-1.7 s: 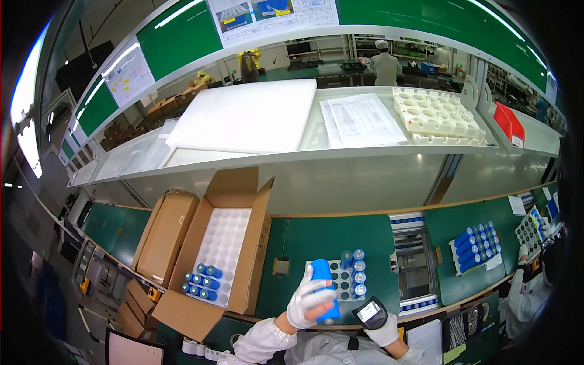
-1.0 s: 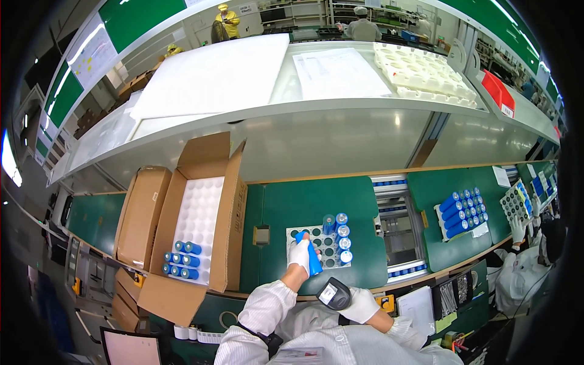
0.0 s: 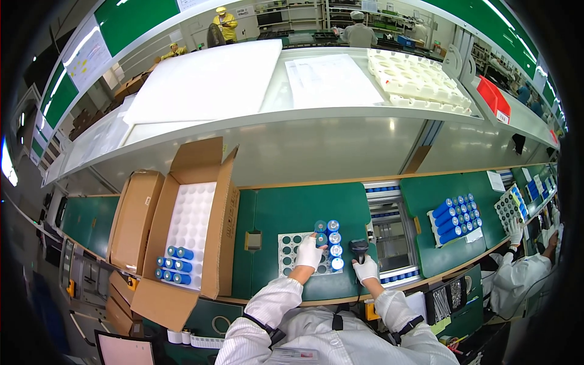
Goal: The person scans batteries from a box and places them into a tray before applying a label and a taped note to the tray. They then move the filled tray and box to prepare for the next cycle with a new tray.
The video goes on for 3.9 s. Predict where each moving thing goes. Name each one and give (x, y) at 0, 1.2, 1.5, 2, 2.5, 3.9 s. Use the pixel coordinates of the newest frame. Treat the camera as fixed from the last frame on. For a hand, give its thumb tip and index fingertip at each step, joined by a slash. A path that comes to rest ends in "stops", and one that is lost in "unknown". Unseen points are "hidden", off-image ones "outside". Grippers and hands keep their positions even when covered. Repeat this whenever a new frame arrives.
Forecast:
left hand: (325, 246)/(316, 233) (321, 249)/(309, 247) (286, 222)/(288, 224) (276, 231)/(276, 231) (290, 237)/(290, 238) (284, 223)/(283, 221)
right hand: (352, 261)/(363, 256) (329, 292)/(328, 286) (273, 327)/(273, 322) (264, 327)/(261, 313) (270, 298)/(268, 288) (258, 319)/(259, 304)

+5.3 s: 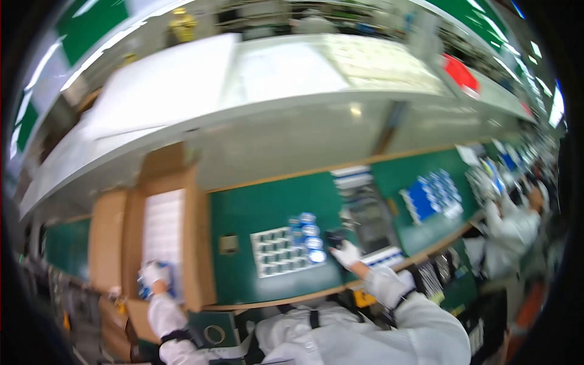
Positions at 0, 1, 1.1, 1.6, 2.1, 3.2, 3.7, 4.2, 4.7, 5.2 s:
black handheld barcode scanner: (336, 241) (336, 241) (336, 241) (336, 241) (336, 241) (336, 241) (342, 236) (340, 237) (355, 234) (346, 254)
blue cylindrical battery: hidden hidden hidden hidden hidden hidden hidden hidden (157, 256) (193, 252)
left hand: (162, 269)/(153, 264) (419, 284)/(421, 268) (417, 278)/(418, 265) (403, 285)/(409, 267) (398, 282)/(403, 271) (380, 292)/(376, 288) (155, 254)/(148, 250) (170, 267)/(158, 263) (138, 261)/(139, 259) (173, 233)/(188, 235)
right hand: (330, 248)/(339, 245) (388, 206)/(387, 207) (390, 210)/(389, 210) (391, 200)/(387, 203) (365, 202)/(364, 203) (348, 190)/(345, 187) (342, 250)/(352, 236) (338, 248)/(346, 243) (350, 245)/(351, 237) (344, 265)/(347, 256)

